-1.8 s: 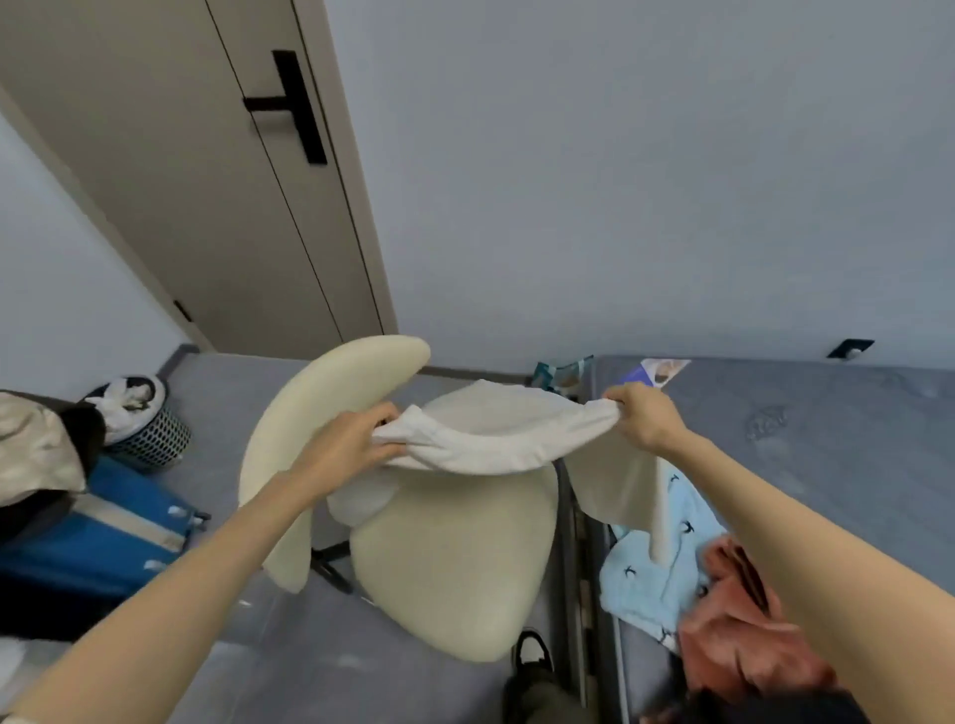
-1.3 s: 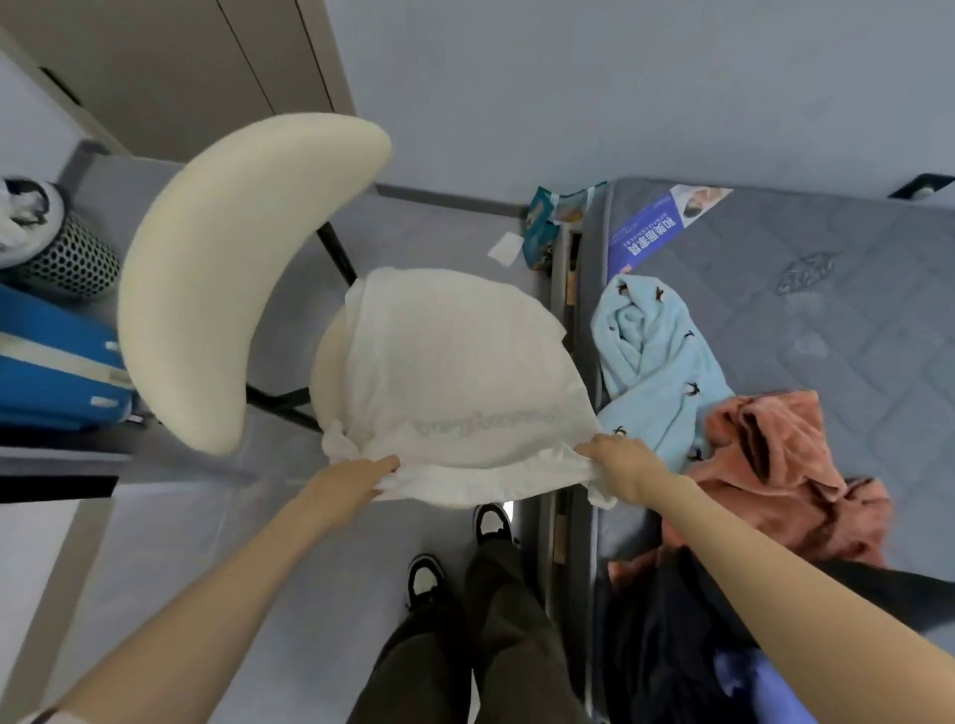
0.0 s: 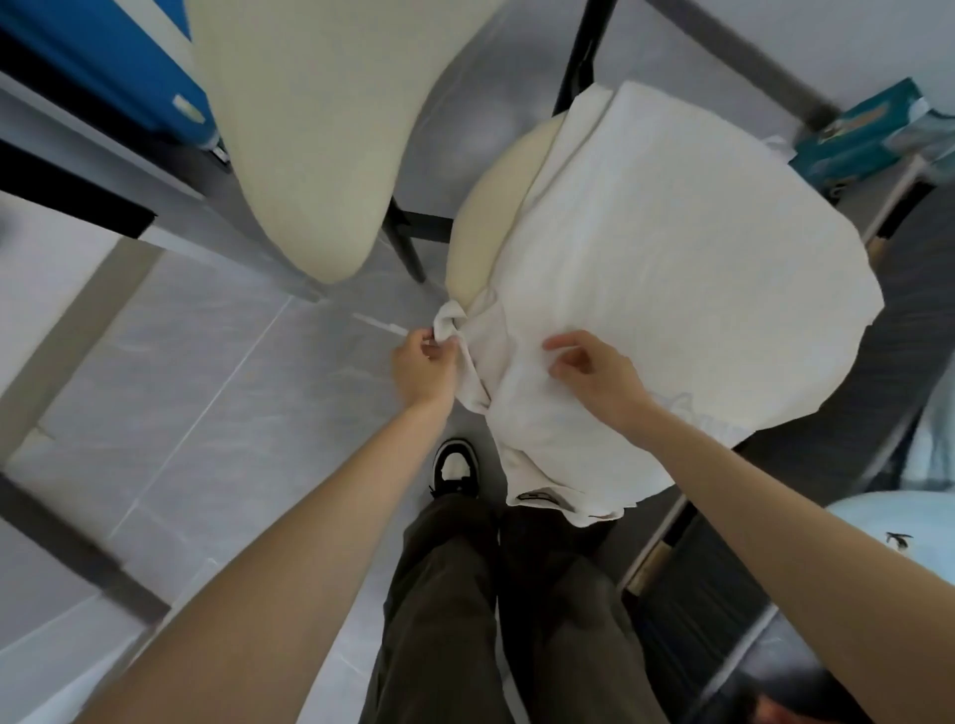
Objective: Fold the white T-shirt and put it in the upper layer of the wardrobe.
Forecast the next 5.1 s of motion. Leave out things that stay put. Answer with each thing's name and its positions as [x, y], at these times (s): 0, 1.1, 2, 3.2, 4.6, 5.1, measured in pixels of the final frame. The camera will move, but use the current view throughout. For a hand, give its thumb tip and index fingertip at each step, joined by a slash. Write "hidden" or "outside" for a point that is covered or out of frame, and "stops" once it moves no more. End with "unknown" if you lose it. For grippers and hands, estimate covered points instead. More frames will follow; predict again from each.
white printed T-shirt: [671, 291] [603, 301] [617, 316] [678, 283] [693, 302] [771, 353]
left hand: [449, 338]/[440, 337] [335, 402]/[323, 405] [440, 440]/[436, 431] [747, 394]/[773, 358] [737, 378]/[722, 397] [777, 500]/[816, 456]
right hand: [560, 364]/[544, 350] [408, 334]/[382, 302] [501, 272]/[476, 266] [793, 419]/[828, 396] [780, 412]/[791, 397] [927, 480]/outside

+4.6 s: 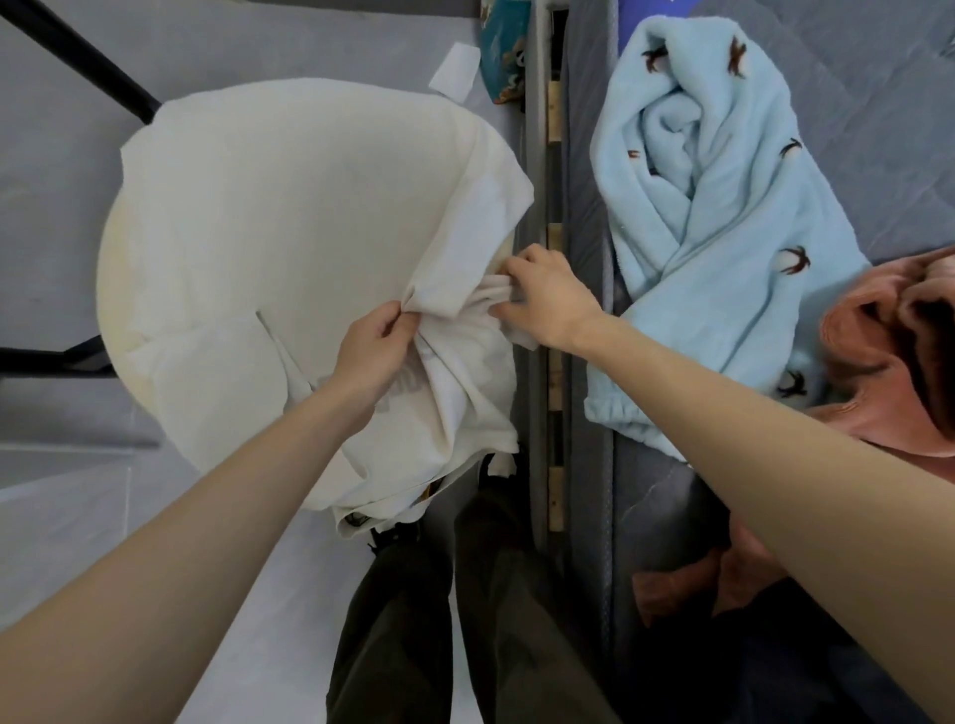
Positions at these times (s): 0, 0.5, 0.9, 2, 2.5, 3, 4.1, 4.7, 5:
white printed T-shirt: [321, 269] [342, 286] [322, 325] [397, 317] [399, 315] [429, 323] [302, 324] [323, 307] [335, 336]
left hand: [413, 308]/[424, 331] [495, 401]/[485, 341] [553, 503]/[557, 420] [643, 489]/[642, 435] [664, 484]/[678, 435] [707, 473]/[696, 448] [406, 458]/[402, 464] [299, 500]/[281, 505] [297, 482]/[333, 464]
right hand: [491, 306]/[503, 284] [572, 301]/[610, 310] [608, 349]/[635, 356] [762, 429]/[762, 418] [696, 340]/[709, 341] [773, 265]/[763, 277] [428, 291]/[441, 312] [455, 420]/[489, 424] [449, 414]/[447, 420]

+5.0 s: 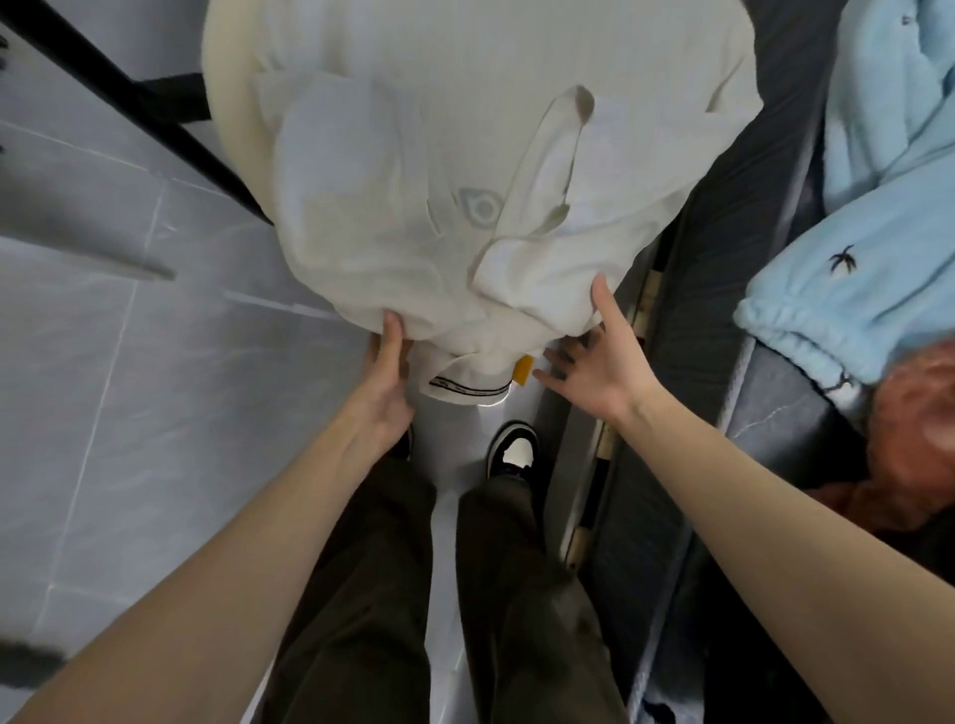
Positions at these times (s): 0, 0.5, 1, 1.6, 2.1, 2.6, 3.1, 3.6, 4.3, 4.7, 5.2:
white printed T-shirt: [485, 149] [487, 162] [492, 158] [495, 149] outside [498, 23] [501, 37] outside [514, 28] [506, 3] [500, 46]
left hand: [394, 306]/[418, 311] [325, 283]/[397, 291] [334, 336]/[348, 338] [185, 402]/[162, 385] outside [334, 236]/[400, 109] [326, 204]/[363, 96] [286, 191]/[319, 114] [198, 66]/[205, 94] outside [399, 42]/outside
right hand: [590, 274]/[555, 298] [621, 267]/[529, 292] [620, 314]/[608, 324] [631, 397]/[639, 402] [788, 59]/[766, 73] [616, 289]/[602, 127] [605, 288]/[624, 141] [678, 193]/[649, 184] [732, 170]/[736, 190] outside [598, 62]/outside

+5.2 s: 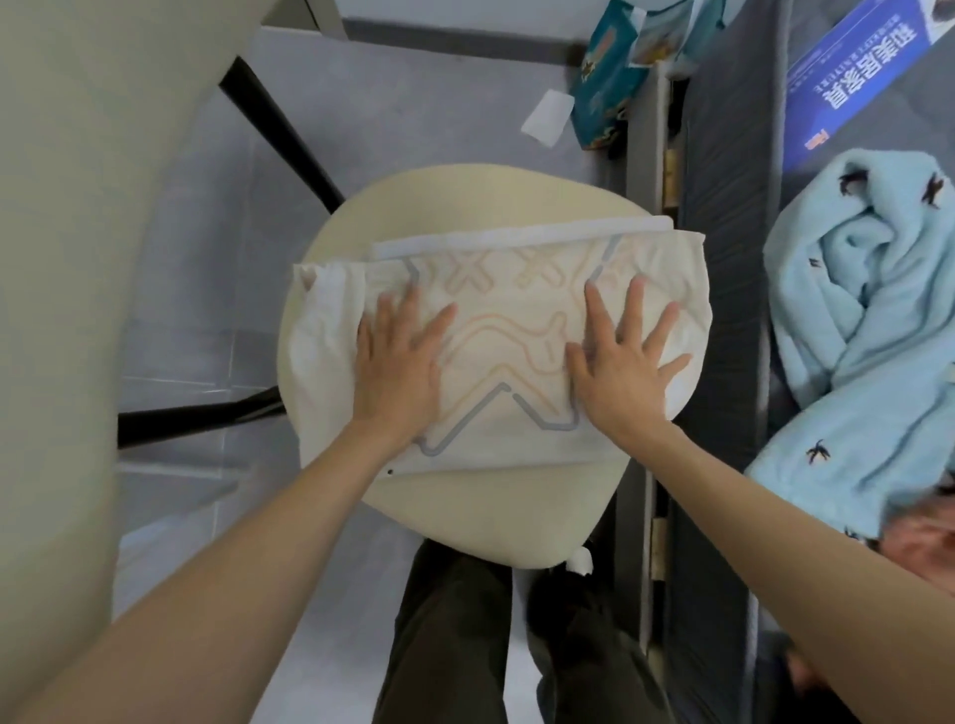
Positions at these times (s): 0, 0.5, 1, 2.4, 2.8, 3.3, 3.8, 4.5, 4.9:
white printed T-shirt: [500, 343] [503, 346] [500, 344] [492, 350] [492, 349] [496, 358] [503, 368] [461, 382] [459, 386]
left hand: [423, 356]/[448, 300] [347, 460]/[317, 466] [293, 477]/[299, 483] [280, 268]/[285, 284] [288, 277]/[273, 269] [552, 307]/[534, 232] [515, 281]/[489, 281] [386, 279]/[389, 293] [399, 340]/[409, 260]
right hand: [578, 340]/[594, 283] [421, 439]/[413, 398] [429, 442]/[433, 427] [473, 330]/[465, 280] [479, 329]/[469, 280] [596, 421]/[639, 433] [626, 387]/[658, 368] [555, 294]/[556, 295] [525, 361]/[552, 274]

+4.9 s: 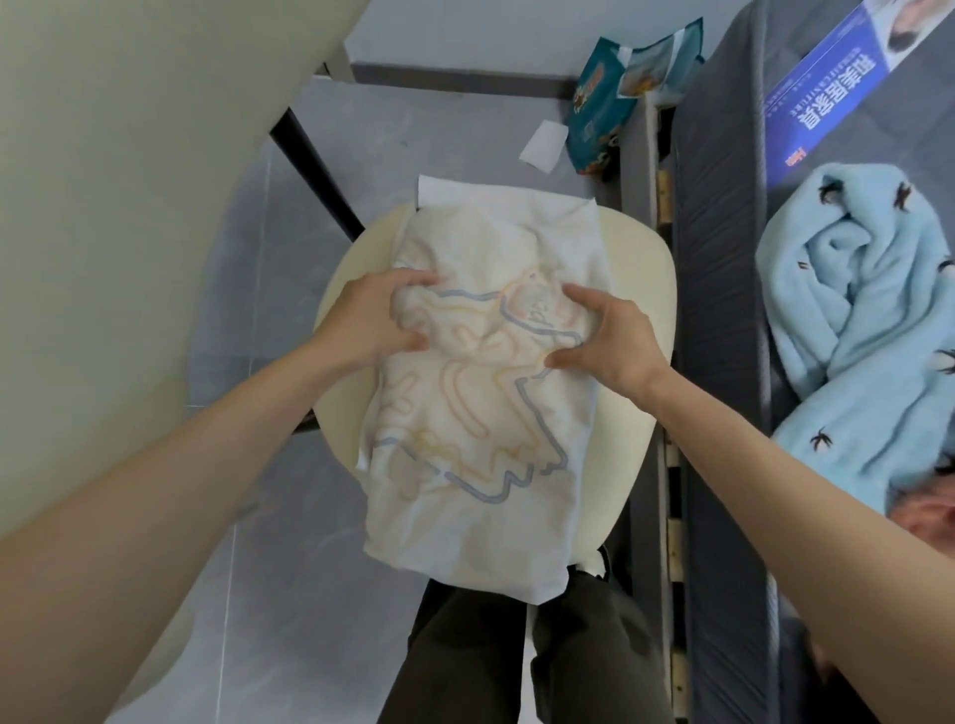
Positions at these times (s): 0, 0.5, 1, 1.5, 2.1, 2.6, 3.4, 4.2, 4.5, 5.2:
white printed T-shirt: [485, 388] [512, 300] [563, 341] [553, 442] [542, 430] [541, 431] outside hidden hidden hidden
left hand: [429, 348]/[436, 275] [367, 248]/[355, 209] [449, 385]/[462, 366] [450, 414]/[432, 412] [506, 423]/[492, 374] [490, 416]/[442, 377] outside unknown
right hand: [545, 362]/[565, 284] [656, 244]/[673, 230] [725, 388]/[689, 385] [661, 432]/[676, 395] [573, 447]/[584, 391] [586, 423]/[641, 376] outside unknown

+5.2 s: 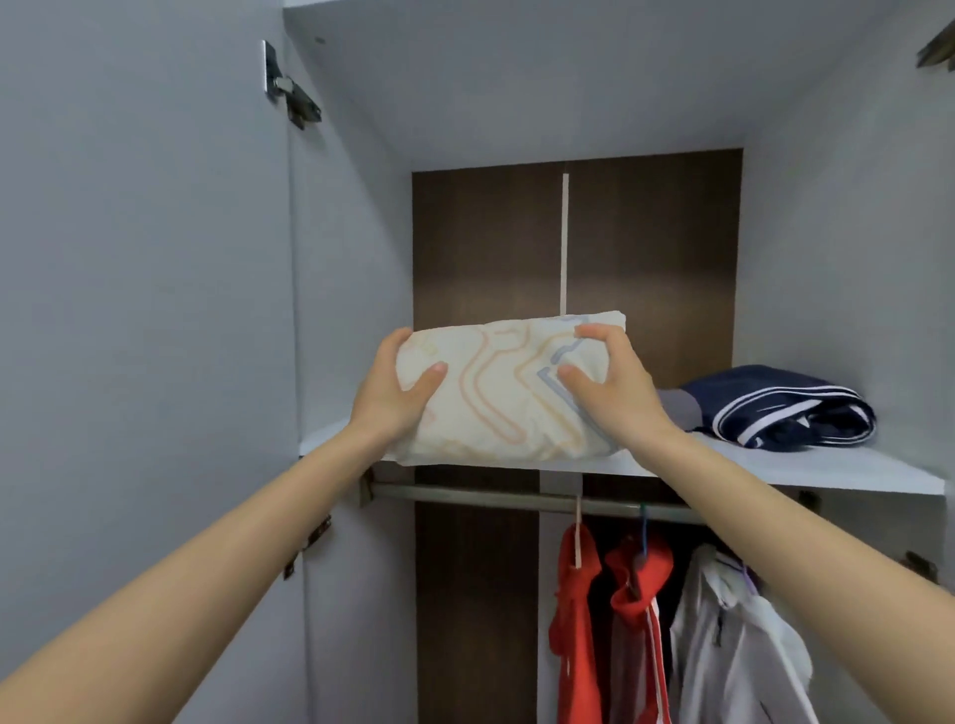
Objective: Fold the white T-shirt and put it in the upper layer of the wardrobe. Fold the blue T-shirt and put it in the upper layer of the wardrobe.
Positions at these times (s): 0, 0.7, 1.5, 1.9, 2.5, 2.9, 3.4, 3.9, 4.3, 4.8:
white printed T-shirt: [504, 391] [411, 381] [406, 401] [407, 401] [407, 401] [407, 401] hidden hidden hidden hidden
left hand: [441, 358]/[409, 326] [404, 393]/[382, 372] [408, 401]/[381, 392] [398, 385]/[399, 370] [466, 433]/[474, 408] [527, 651]/[546, 601] unknown
right hand: [563, 358]/[574, 325] [444, 342]/[425, 327] [430, 379]/[424, 381] [456, 370]/[439, 364] [542, 443]/[528, 432] [657, 691]/[641, 652] unknown

